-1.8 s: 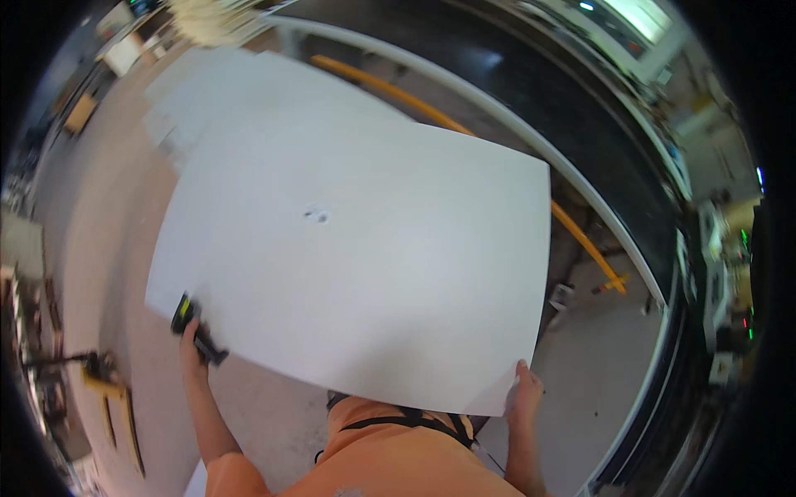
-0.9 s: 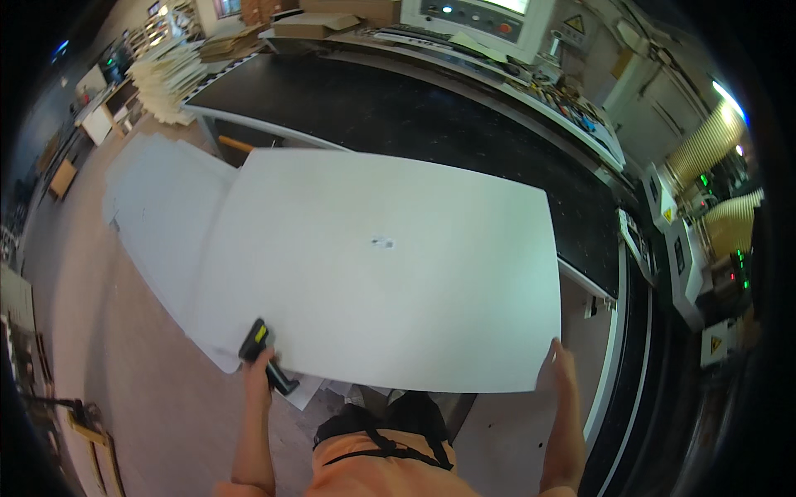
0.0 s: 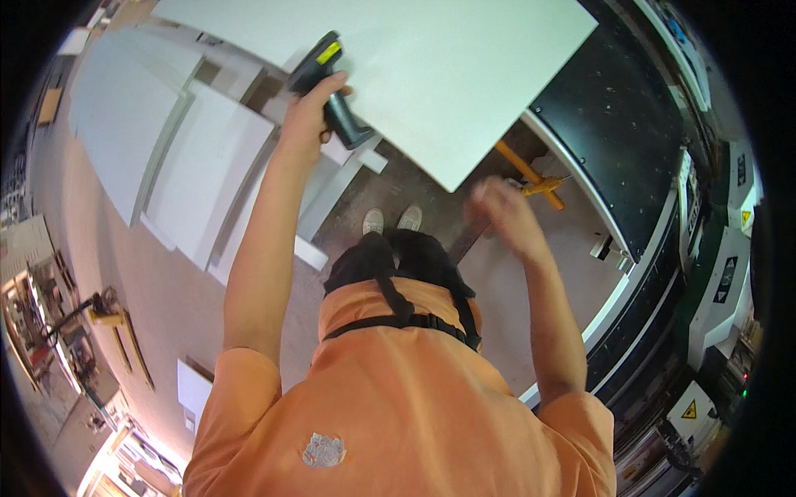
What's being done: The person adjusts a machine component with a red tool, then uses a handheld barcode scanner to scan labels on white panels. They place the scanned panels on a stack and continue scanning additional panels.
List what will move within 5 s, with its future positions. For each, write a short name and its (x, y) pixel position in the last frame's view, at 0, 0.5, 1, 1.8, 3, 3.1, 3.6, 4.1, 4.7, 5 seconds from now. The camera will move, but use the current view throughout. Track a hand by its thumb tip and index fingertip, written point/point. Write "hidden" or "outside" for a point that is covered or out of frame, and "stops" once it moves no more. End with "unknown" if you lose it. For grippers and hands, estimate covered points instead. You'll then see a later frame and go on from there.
large white panel with label: (417, 31) outside outside outside outside outside outside outside outside outside
black handheld barcode scanner: (327, 87) (314, 44) (324, 23) (323, 11) outside outside outside (327, 1) outside outside
yellow air blow gun: (542, 186) (542, 186) (542, 186) (542, 186) (542, 186) (543, 179) (578, 160) (645, 121) (577, 45) (707, 164)
left hand: (343, 76)/(345, 93) (325, 36)/(318, 42) (336, 17)/(330, 23) (333, 3)/(332, 16) outside outside/(359, 2) outside outside/(336, 3) outside outside
right hand: (484, 204)/(481, 208) (461, 412)/(460, 407) (443, 386)/(445, 384) (419, 353)/(420, 355) (504, 222)/(511, 221) (515, 193)/(524, 190) (616, 242)/(605, 241) (610, 199)/(592, 202) (461, 69)/(452, 88) (593, 143)/(567, 149)

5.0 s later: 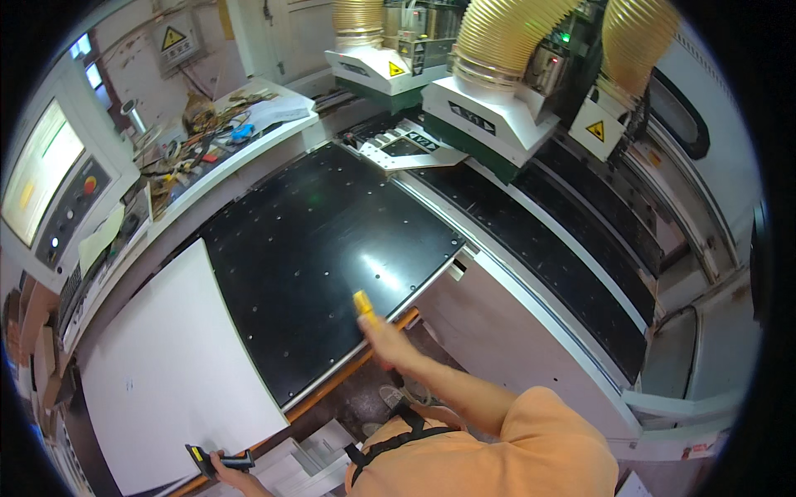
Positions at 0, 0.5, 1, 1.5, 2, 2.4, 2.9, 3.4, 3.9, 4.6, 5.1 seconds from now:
large white panel with label: (165, 375) (160, 384) (159, 395) (157, 396) (154, 415) (155, 423) (162, 423) (160, 418) (158, 412) (156, 393) (154, 394)
yellow air blow gun: (366, 308) (459, 278) (280, 432) (284, 468) (290, 495) outside (311, 485) (307, 484) (280, 460) (386, 324) (425, 285)
right hand: (362, 318)/(368, 332) (473, 272)/(454, 284) (325, 399)/(342, 414) (328, 432)/(343, 438) (339, 426)/(353, 433) (348, 436)/(370, 434) (360, 429)/(380, 417) (360, 428)/(379, 424) (337, 413)/(350, 409) (409, 309)/(408, 327) (438, 282)/(430, 286)

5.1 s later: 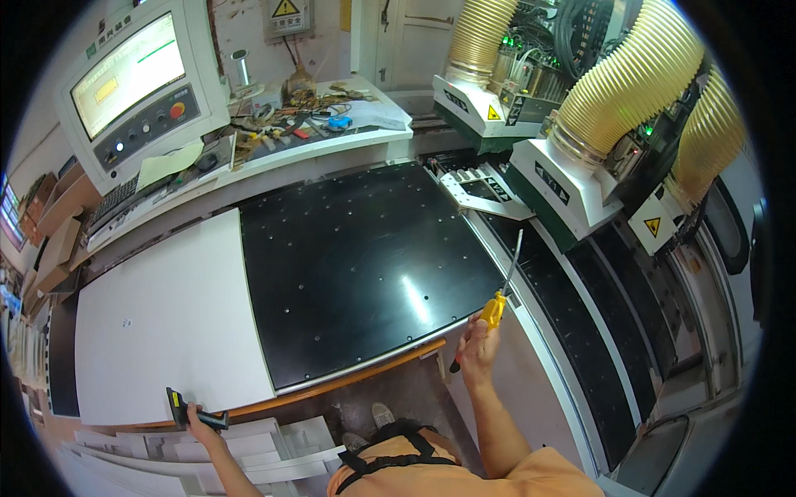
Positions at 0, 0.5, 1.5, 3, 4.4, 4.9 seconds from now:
large white panel with label: (164, 326) (163, 327) (151, 348) (138, 347) (141, 352) (138, 340)
black handheld barcode scanner: (189, 411) (184, 410) (177, 401) (180, 373) (182, 375) (187, 334)
yellow air blow gun: (494, 311) (542, 311) (364, 385) (492, 295) (493, 251) (474, 232)
left hand: (191, 402)/(194, 406) (184, 402)/(191, 405) (182, 391)/(190, 405) (178, 364)/(185, 368) (183, 367)/(188, 374) (193, 335)/(183, 344)
right hand: (484, 317)/(474, 319) (537, 310)/(519, 309) (366, 384)/(373, 404) (487, 295)/(477, 306) (478, 262)/(487, 263) (466, 235)/(478, 248)

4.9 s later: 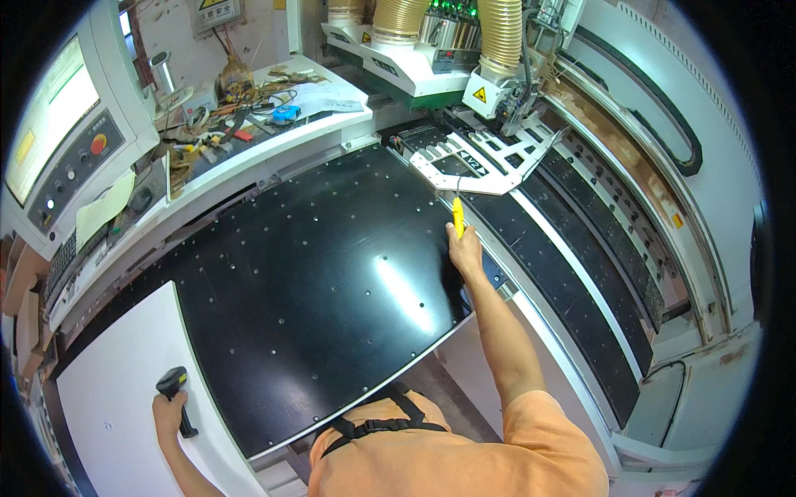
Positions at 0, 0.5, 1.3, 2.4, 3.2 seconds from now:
black handheld barcode scanner: (175, 394) (180, 396) (180, 398) (86, 265) (103, 221)
yellow air blow gun: (458, 217) (437, 219) (485, 240) hidden hidden
left hand: (182, 394)/(175, 404) (188, 392)/(180, 404) (182, 408)/(169, 419) (89, 260)/(96, 255) (103, 216)/(112, 225)
right hand: (449, 223)/(463, 233) (430, 227)/(448, 233) (477, 246)/(481, 259) (224, 296)/(227, 296) (146, 208)/(140, 192)

